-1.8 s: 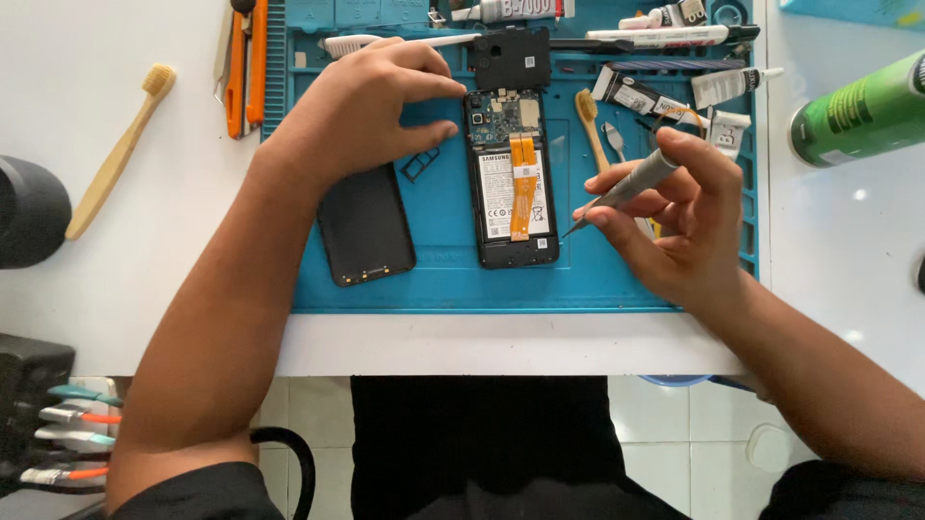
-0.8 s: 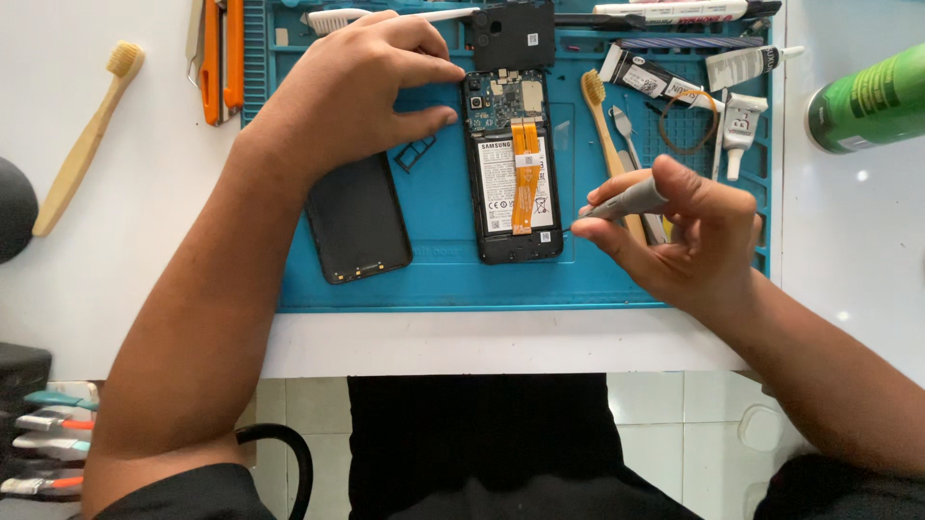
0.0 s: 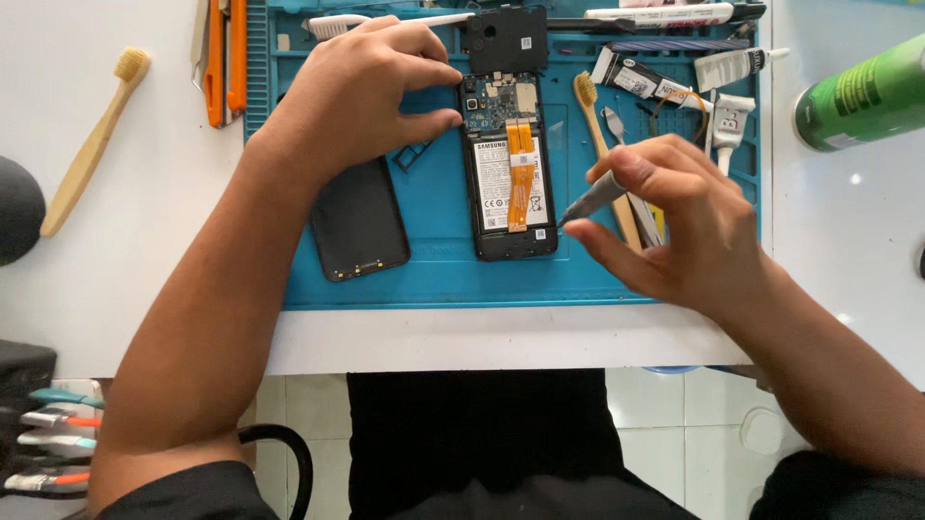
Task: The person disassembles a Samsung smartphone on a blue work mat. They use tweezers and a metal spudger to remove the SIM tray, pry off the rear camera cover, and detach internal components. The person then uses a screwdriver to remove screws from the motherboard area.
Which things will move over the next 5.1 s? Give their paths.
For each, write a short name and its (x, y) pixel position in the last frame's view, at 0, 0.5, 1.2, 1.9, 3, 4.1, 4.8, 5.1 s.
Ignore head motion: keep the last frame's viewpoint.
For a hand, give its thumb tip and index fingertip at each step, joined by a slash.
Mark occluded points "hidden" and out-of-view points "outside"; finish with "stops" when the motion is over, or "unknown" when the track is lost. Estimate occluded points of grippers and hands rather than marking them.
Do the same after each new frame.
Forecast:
grey precision screwdriver: (596, 198) (603, 194) (595, 202) (598, 208) (600, 206) (606, 207) (649, 191) (589, 229)
right hand: (568, 232)/(619, 168) (572, 244)/(633, 165) (599, 222)/(618, 168) (605, 217)/(629, 182) (599, 220)/(637, 183) (584, 239)/(642, 175) (639, 209)/(676, 166) (568, 242)/(569, 230)

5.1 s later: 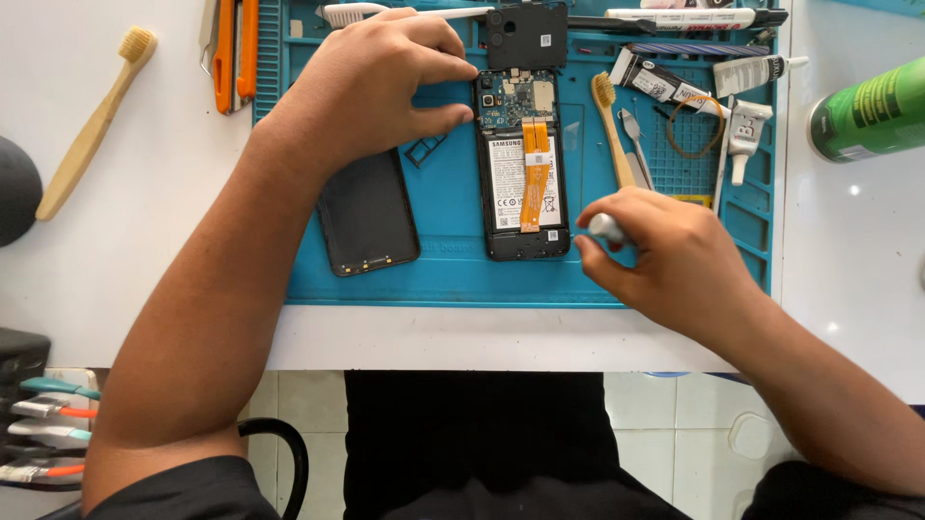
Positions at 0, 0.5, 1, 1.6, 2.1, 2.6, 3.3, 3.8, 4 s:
grey precision screwdriver: (604, 230) (582, 231) (606, 188) (715, 162) (651, 205) (631, 220) (621, 216) (605, 217) (598, 217)
right hand: (581, 243)/(584, 230) (575, 239)/(589, 239) (600, 197)/(609, 187) (717, 178)/(693, 137) (640, 230)/(708, 178) (617, 241)/(685, 205) (604, 241)/(678, 204) (589, 243)/(658, 203) (580, 255)/(640, 198)

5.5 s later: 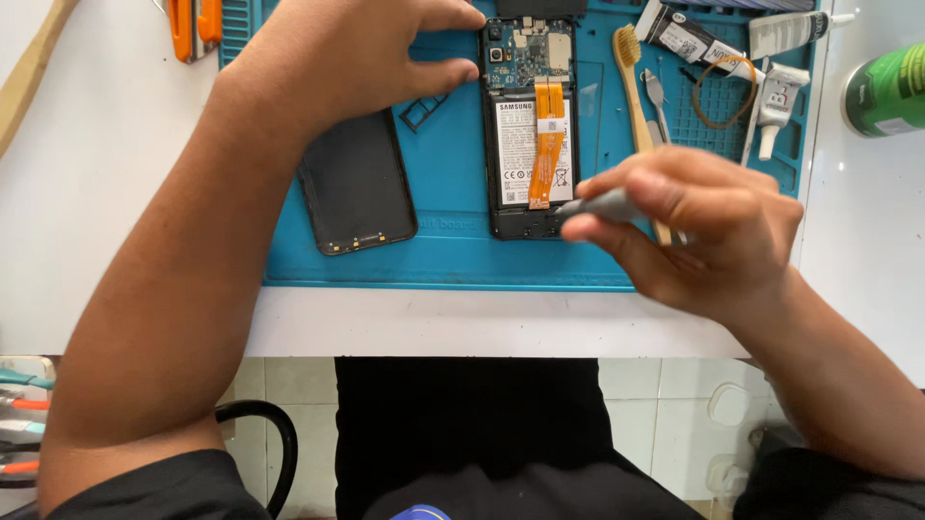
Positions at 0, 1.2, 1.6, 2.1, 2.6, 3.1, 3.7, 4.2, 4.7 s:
grey precision screwdriver: (607, 207) (604, 209) (612, 205) (611, 202) (611, 202) (615, 199) (661, 166) (582, 226) (559, 230)
right hand: (572, 235)/(635, 183) (563, 237)/(644, 170) (600, 212)/(660, 175) (587, 225)/(649, 172) (590, 234)/(664, 169) (579, 244)/(676, 178) (635, 183)/(724, 138) (552, 225)/(559, 218) (556, 230)/(563, 211)

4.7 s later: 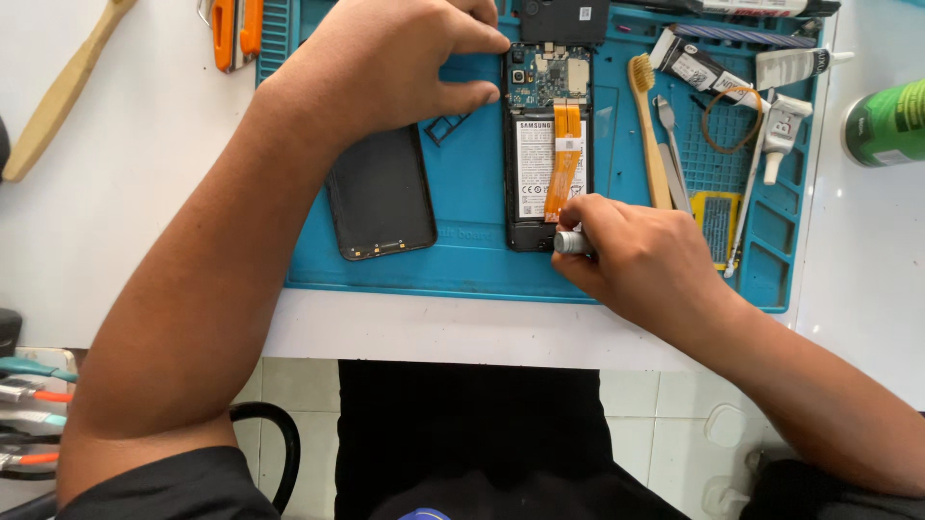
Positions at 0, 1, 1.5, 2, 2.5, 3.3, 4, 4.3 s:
grey precision screwdriver: (571, 243) (774, 116) (643, 183) (645, 175) (624, 192) (601, 199) (592, 218) (598, 197)
right hand: (569, 243)/(576, 225) (758, 148)/(792, 36) (594, 216)/(704, 156) (605, 210)/(690, 151) (586, 225)/(665, 172) (584, 237)/(647, 173) (588, 243)/(619, 192) (564, 234)/(635, 177)

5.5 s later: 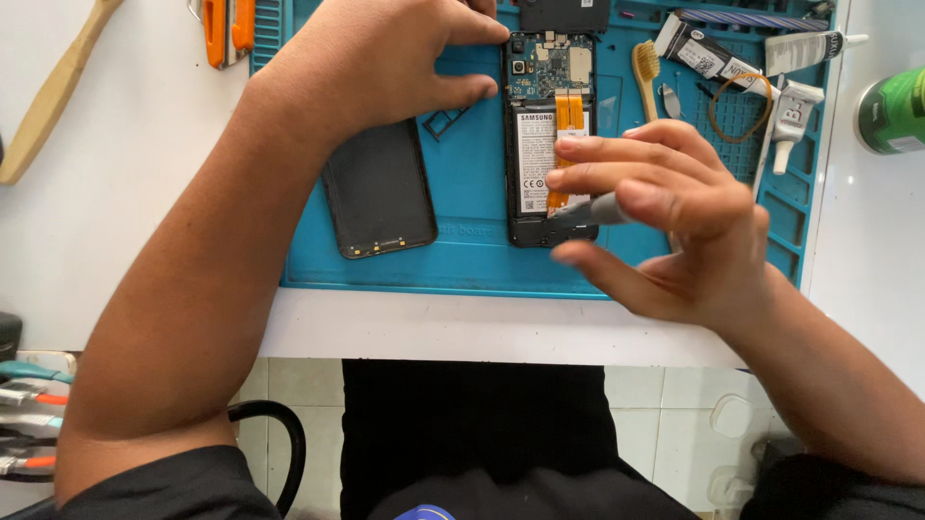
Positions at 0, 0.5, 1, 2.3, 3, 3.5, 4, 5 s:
grey precision screwdriver: (594, 212) (594, 207) (599, 214) (615, 207) (632, 191) (605, 229) (570, 224) (667, 116)
left hand: (491, 87)/(501, 23) (491, 87)/(501, 23) (473, 49)/(487, 41) (476, 54)/(489, 34) (476, 57)/(489, 39) (476, 56)/(486, 40) (475, 59)/(478, 51) (472, 56)/(487, 37)
right hand: (570, 240)/(626, 205) (596, 216)/(620, 196) (572, 237)/(641, 196) (630, 213)/(677, 191) (594, 216)/(695, 174) (567, 226)/(572, 216) (547, 224)/(554, 220) (650, 128)/(652, 133)

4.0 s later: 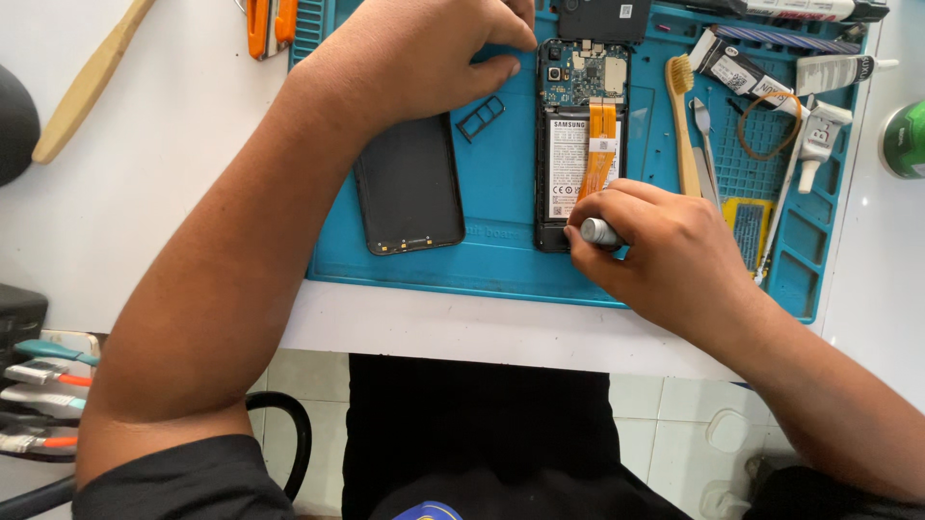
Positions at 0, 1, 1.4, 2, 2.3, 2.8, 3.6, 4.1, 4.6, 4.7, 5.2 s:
grey precision screwdriver: (597, 231) (696, 130) (776, 103) (710, 162) (648, 181) (617, 199) (581, 211) (576, 209) (588, 209) (581, 219) (592, 209)
left hand: (511, 64)/(514, 55) (508, 61)/(523, 42) stops
right hand: (573, 231)/(581, 227) (679, 140)/(679, 145) (764, 142)/(727, 64) (667, 198)/(777, 143) (611, 207)/(697, 144) (587, 226)/(646, 166) (558, 257)/(605, 183) (581, 222)/(563, 193) (590, 227)/(597, 189) (571, 248)/(604, 191) (569, 238)/(618, 188)

